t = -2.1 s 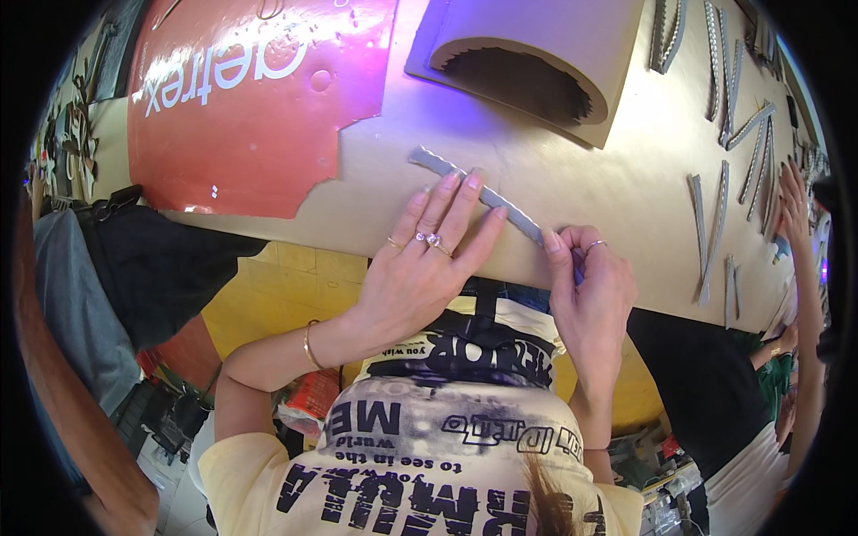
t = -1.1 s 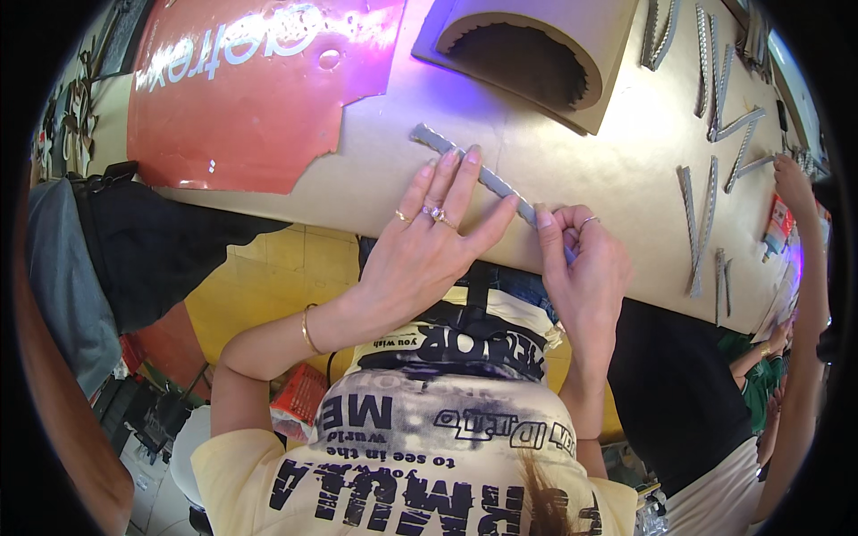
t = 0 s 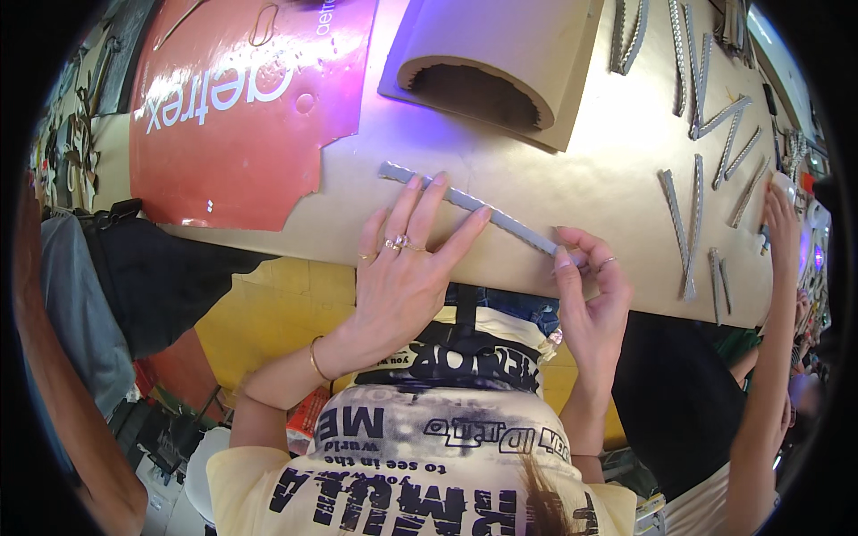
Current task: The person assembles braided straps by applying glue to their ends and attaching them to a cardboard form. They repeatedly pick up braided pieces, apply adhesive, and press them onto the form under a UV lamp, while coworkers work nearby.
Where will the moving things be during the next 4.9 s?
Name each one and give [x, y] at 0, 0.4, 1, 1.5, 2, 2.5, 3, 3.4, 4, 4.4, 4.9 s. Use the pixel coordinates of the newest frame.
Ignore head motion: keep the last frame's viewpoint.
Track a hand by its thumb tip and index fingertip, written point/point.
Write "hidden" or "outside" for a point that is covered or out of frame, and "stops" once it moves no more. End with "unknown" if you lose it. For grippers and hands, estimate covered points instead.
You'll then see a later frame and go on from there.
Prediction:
silver-grey braided strap: [480, 208] [481, 209] [481, 211] [479, 212] [475, 210] [472, 210] [468, 208] [469, 211] [471, 207] [444, 187] [494, 203]
left hand: [427, 256]/[482, 210] [467, 277]/[492, 230] [469, 265]/[484, 219] [462, 267]/[493, 224] [472, 265]/[516, 235] [472, 261]/[517, 238] [465, 265]/[529, 243] [466, 265]/[527, 243] [466, 266]/[495, 220] [422, 222]/[421, 174] [398, 183]/[399, 183]
right hand: [561, 251]/[562, 236] [543, 249]/[555, 247] [536, 250]/[541, 255] [531, 247]/[539, 253] [550, 251]/[559, 264] [558, 257]/[565, 266] [555, 253]/[563, 265] [546, 284]/[564, 265] [538, 272]/[556, 245] [536, 246]/[550, 232] [624, 235]/[613, 243]

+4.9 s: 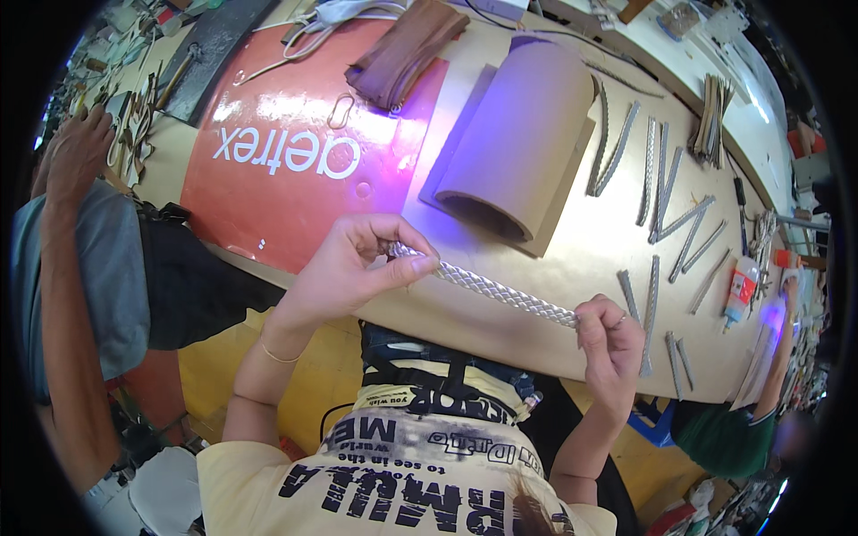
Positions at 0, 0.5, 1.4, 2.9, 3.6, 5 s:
silver-grey braided strap: [488, 287] [573, 234] [439, 85] [425, 79] [496, 80] [571, 187]
left hand: [430, 264]/[429, 265] [502, 335]/[514, 300] [434, 113]/[463, 113] [428, 136]/[445, 127] [440, 225]/[470, 140] [470, 111]/[472, 83]
right hand: [578, 315]/[570, 321] [605, 143]/[601, 136] [422, 1]/[419, 9] [431, 14]/[416, 24] [523, 36]/[500, 47] [644, 266]/[632, 264]

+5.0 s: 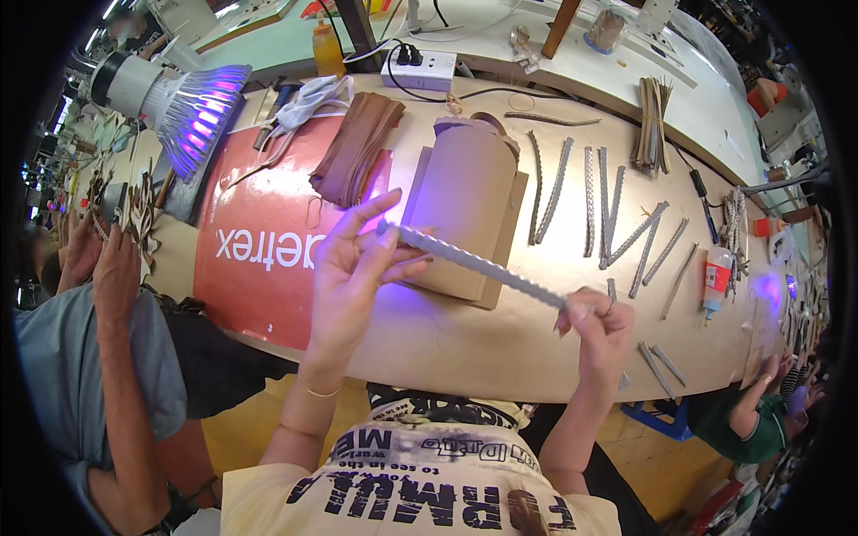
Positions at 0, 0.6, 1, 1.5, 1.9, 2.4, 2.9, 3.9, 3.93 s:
silver-grey braided strap: [480, 265] [457, 284] [551, 321] [562, 327] stops
silver-grey braided strap: [615, 328] [615, 328] [615, 328] [615, 328] [615, 325] [608, 275] [408, 204] [344, 187] [345, 188]
left hand: [391, 228]/[396, 192] [484, 287]/[449, 212] [526, 446]/[540, 406] [548, 533]/outside [464, 348]/[467, 338] [500, 302]/[506, 259] [387, 194]/[392, 168] [342, 193]/[326, 159] [344, 197]/[327, 161]
right hand: [571, 306]/[559, 306] [501, 344]/[498, 338] [563, 364]/[558, 367] [587, 357]/[596, 363] [611, 328]/[619, 328] [614, 306]/[624, 305] [461, 243]/[474, 196] [416, 210]/[420, 167] [418, 212]/[421, 170]

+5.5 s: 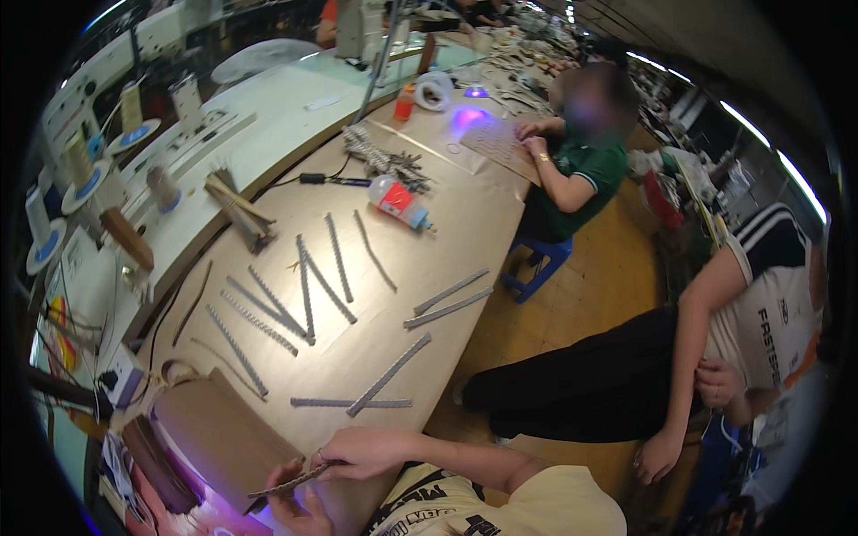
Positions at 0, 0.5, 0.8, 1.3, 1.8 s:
silver-grey braided strap: [298, 481] [345, 443] [343, 437] [344, 434] [395, 333]
left hand: [308, 484]/[281, 470] [352, 468]/[331, 452] [350, 465]/[332, 450] [351, 465]/[334, 452] [356, 473]/[338, 460]
right hand: [321, 478]/[323, 465] [352, 445]/[366, 431] [353, 439]/[366, 424] [355, 436]/[365, 420] [400, 337]/[403, 317]

